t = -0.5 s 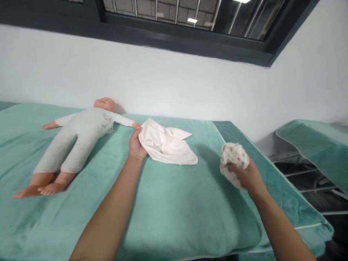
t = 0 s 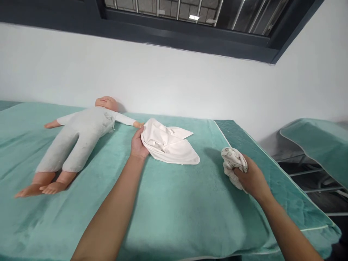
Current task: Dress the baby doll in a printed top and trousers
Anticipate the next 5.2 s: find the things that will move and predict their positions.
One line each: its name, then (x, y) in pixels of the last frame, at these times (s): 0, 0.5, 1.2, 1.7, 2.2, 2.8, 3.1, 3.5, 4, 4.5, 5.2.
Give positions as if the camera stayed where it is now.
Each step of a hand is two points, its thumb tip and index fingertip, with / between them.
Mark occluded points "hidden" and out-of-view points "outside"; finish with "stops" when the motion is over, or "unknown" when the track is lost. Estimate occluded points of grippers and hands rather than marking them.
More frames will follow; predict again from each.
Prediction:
white baby top: (167, 144) (169, 144) (166, 148) (135, 181) (171, 140) (167, 168) (163, 171) (163, 163) (163, 153) stops
printed baby trousers: (234, 166) (235, 167) (238, 173) stops
left hand: (145, 126)/(146, 124) (154, 130)/(154, 125) (155, 136)/(158, 130) (118, 103)/(121, 104) (122, 110)/(129, 104) (124, 125)/(116, 128) (158, 156)/(161, 155) (154, 142)/(149, 133) (155, 134)/(148, 129) (161, 142)/(158, 136) (162, 145)/(166, 144)
right hand: (235, 166)/(233, 153) (231, 159)/(236, 154) (228, 146)/(233, 136) (151, 147)/(165, 144) (208, 117)/(208, 116) (203, 133)/(201, 133) (168, 155)/(166, 148) (171, 146)/(176, 136) (176, 138)/(175, 132) (173, 152)/(170, 144) (202, 149)/(202, 145)

